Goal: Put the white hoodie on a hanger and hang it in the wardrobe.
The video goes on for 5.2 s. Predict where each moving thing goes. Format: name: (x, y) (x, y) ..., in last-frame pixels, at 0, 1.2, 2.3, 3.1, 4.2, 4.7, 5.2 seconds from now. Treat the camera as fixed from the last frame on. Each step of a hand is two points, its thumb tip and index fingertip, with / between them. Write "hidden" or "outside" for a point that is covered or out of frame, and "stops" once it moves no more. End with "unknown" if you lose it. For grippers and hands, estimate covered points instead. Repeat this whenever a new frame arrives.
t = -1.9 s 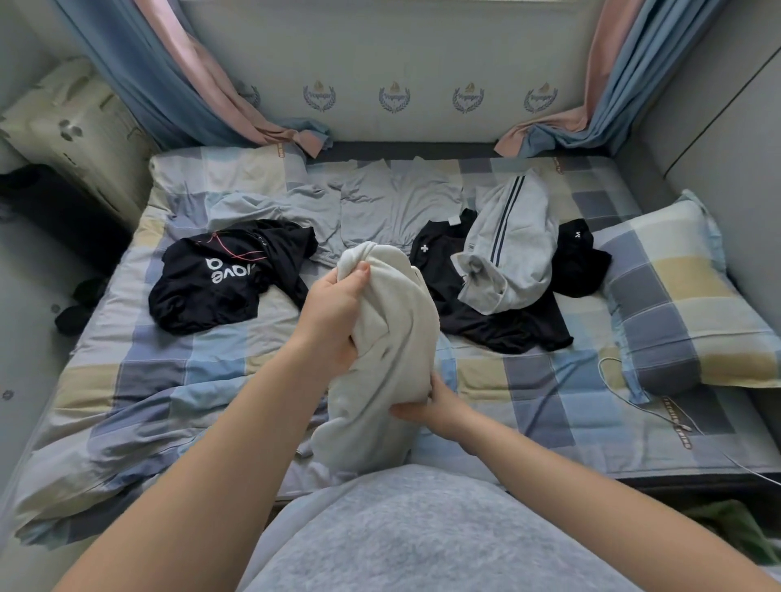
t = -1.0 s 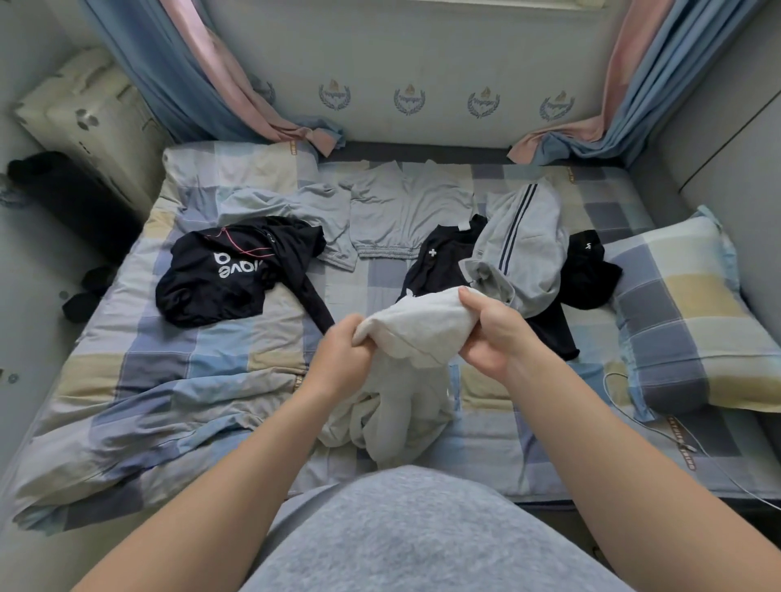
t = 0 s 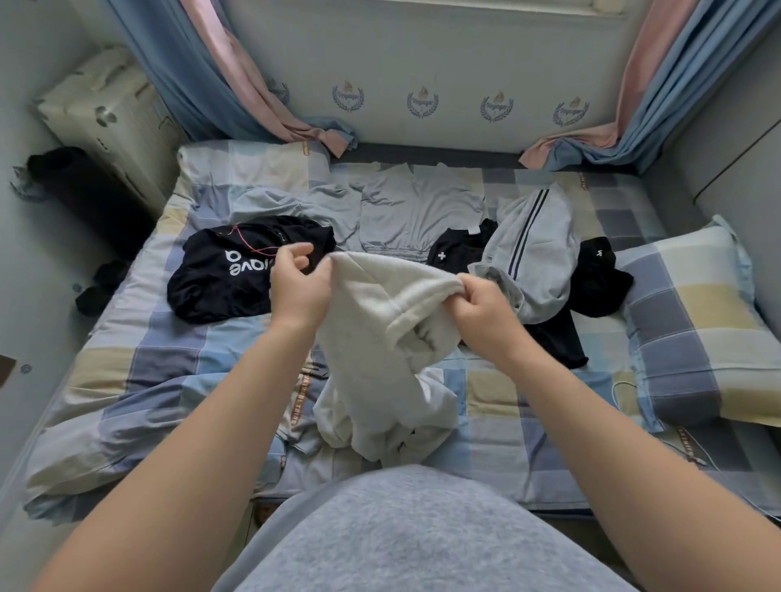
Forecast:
white hoodie with blue lettering: (383, 354) (393, 349) outside (427, 360) (412, 424) (403, 464) (382, 581)
left hand: (332, 256)/(318, 249) (353, 281)/(354, 299) outside (390, 284)/(401, 292) (340, 424)/(343, 414) (350, 449)/(359, 455) (356, 533)/(348, 530)
right hand: (448, 295)/(449, 310) (496, 194)/(485, 206) unknown

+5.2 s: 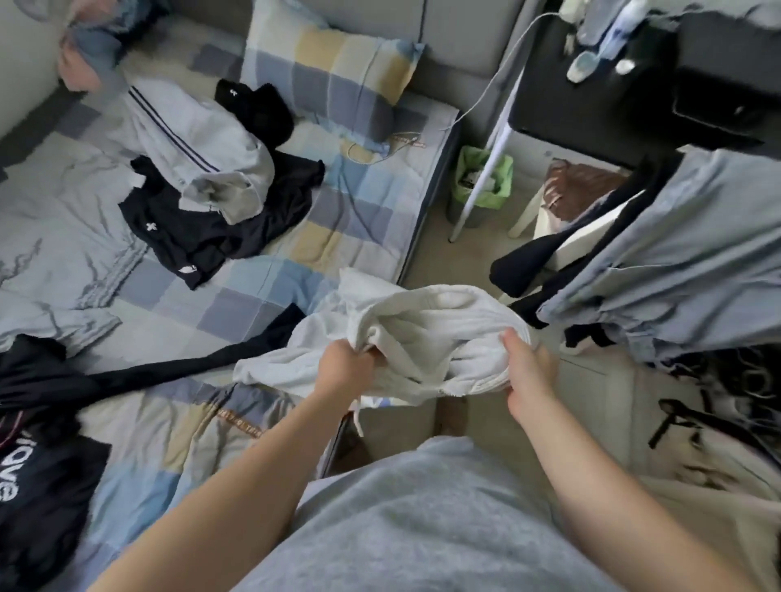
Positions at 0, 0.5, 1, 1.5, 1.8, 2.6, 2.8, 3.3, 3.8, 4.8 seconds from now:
white hoodie with blue lettering: (409, 342) (690, 424) outside outside outside outside hidden hidden hidden hidden
left hand: (372, 352)/(369, 361) (641, 409)/(630, 397) outside outside outside unknown
right hand: (504, 334)/(504, 338) outside outside outside outside unknown

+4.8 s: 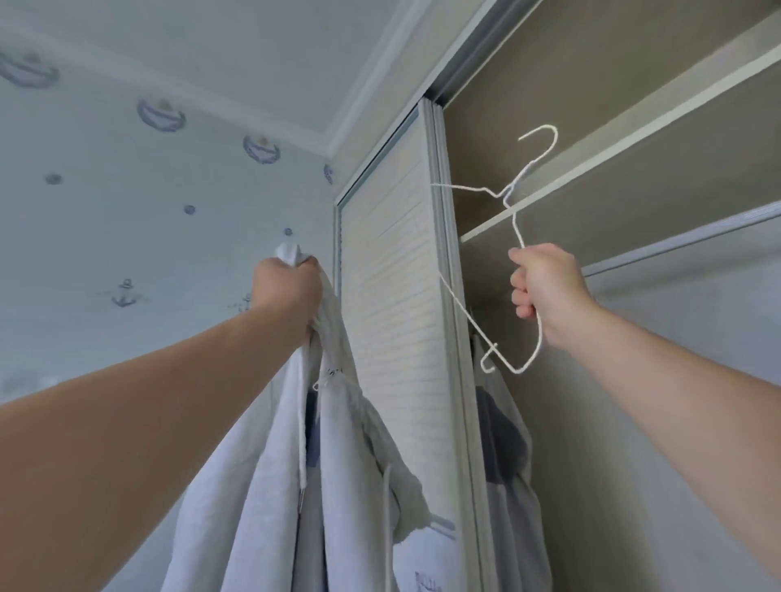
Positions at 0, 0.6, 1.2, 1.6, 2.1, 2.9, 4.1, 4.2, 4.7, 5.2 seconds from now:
white hoodie with blue lettering: (311, 458) outside hidden hidden hidden hidden hidden hidden hidden hidden
white wire hanger: (488, 256) (260, 386) hidden hidden hidden hidden hidden hidden hidden hidden
left hand: (305, 259)/(305, 273) outside unknown
right hand: (512, 255)/(513, 258) (272, 269)/(239, 283) unknown

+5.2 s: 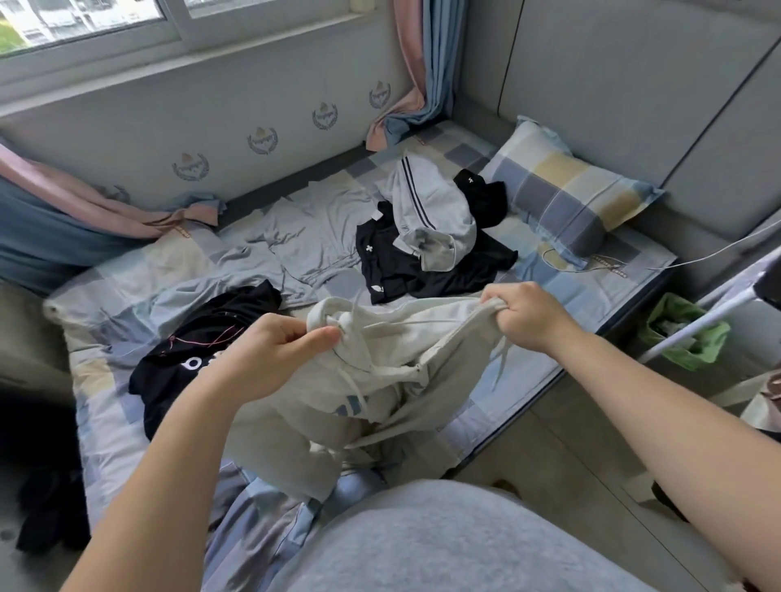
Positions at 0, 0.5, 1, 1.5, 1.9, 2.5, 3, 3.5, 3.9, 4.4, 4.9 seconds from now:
white hoodie with blue lettering: (372, 385) (373, 378) (380, 373) (390, 367) (394, 366) (410, 373) (382, 361) (380, 376) (377, 382) (378, 387) (384, 365)
white wire hanger: (384, 327) (379, 322) (387, 286) (406, 283) (416, 293) (411, 270) (367, 263) (352, 275) (357, 294) (361, 300) (365, 267)
left hand: (338, 330)/(293, 360) (354, 334)/(314, 362) (336, 266)/(322, 292) (362, 284)/(338, 263) (294, 230)/(309, 226) (370, 250)/(368, 228) (318, 254)/(311, 263) (305, 273)/(308, 269) (315, 286)/(317, 284) (316, 290)/(319, 284) (317, 260)/(320, 254)
right hand: (503, 309)/(490, 319) (490, 247)/(489, 265) (391, 295)/(401, 294) (391, 259)/(417, 281) (401, 285)/(402, 309) (389, 256)/(393, 276) (452, 297)/(474, 247) (480, 300)/(473, 293) (473, 308)/(467, 291) (471, 304)/(467, 308) (425, 235)/(417, 227)

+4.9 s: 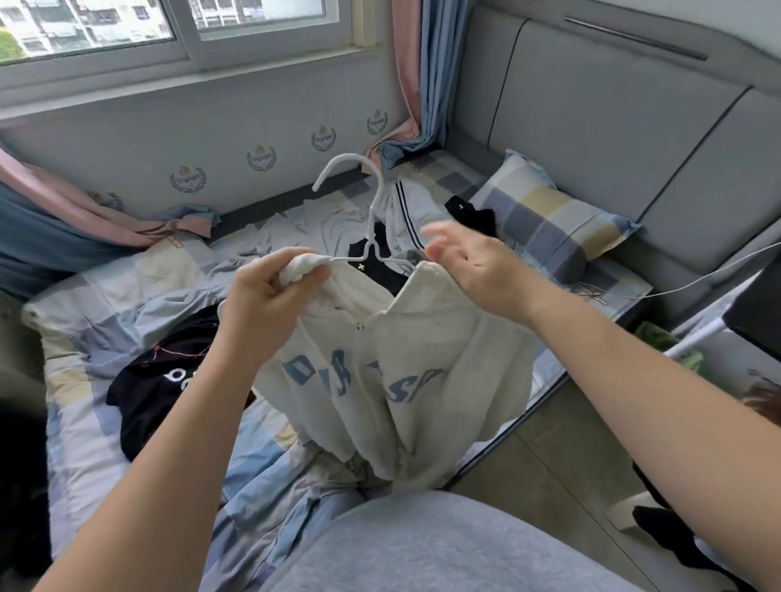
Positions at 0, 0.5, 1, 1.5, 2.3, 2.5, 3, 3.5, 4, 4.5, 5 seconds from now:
white hoodie with blue lettering: (384, 372) (393, 346) (483, 334) (768, 456) outside outside hidden hidden hidden hidden hidden
white wire hanger: (370, 278) (390, 243) (523, 238) outside hidden hidden hidden hidden hidden hidden hidden
left hand: (325, 269)/(328, 264) (295, 175)/(313, 183) (433, 180)/(437, 167) (585, 212)/(603, 215) outside outside unknown
right hand: (427, 251)/(419, 244) (480, 267)/(495, 297) (610, 296)/(643, 343) outside unknown

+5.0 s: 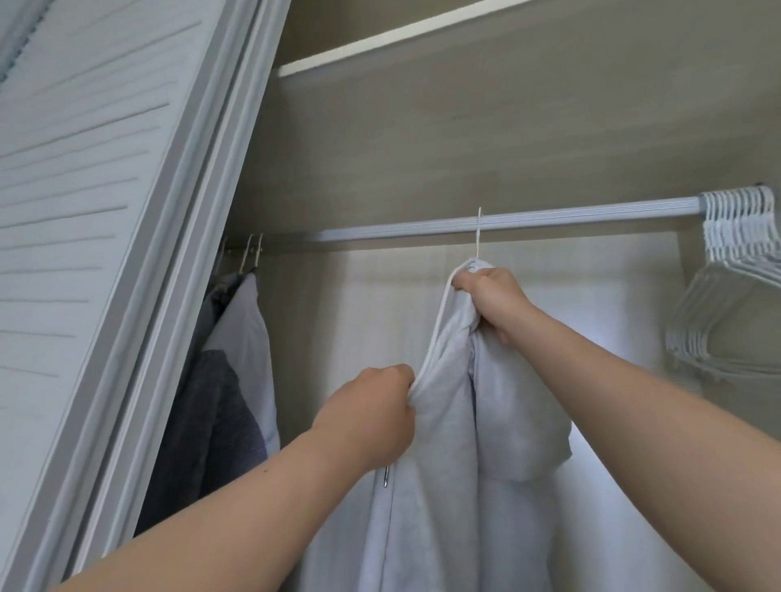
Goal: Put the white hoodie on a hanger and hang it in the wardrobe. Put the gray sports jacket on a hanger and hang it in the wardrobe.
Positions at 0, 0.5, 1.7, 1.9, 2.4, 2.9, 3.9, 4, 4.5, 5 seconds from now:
white hoodie with blue lettering: (464, 439) (465, 468) (272, 450) (253, 446) (263, 478) outside hidden hidden hidden hidden
white wire hanger: (476, 275) (472, 284) (302, 298) (281, 298) (279, 295) (279, 295) hidden hidden hidden hidden
left hand: (398, 401)/(397, 405) (450, 442)/(416, 417) (224, 457)/(240, 442) (205, 456)/(217, 430) (233, 482)/(245, 434) unknown
right hand: (451, 286)/(463, 291) (433, 281)/(466, 304) (299, 315)/(307, 326) (269, 314)/(269, 322) (263, 344)/(274, 316) outside unknown

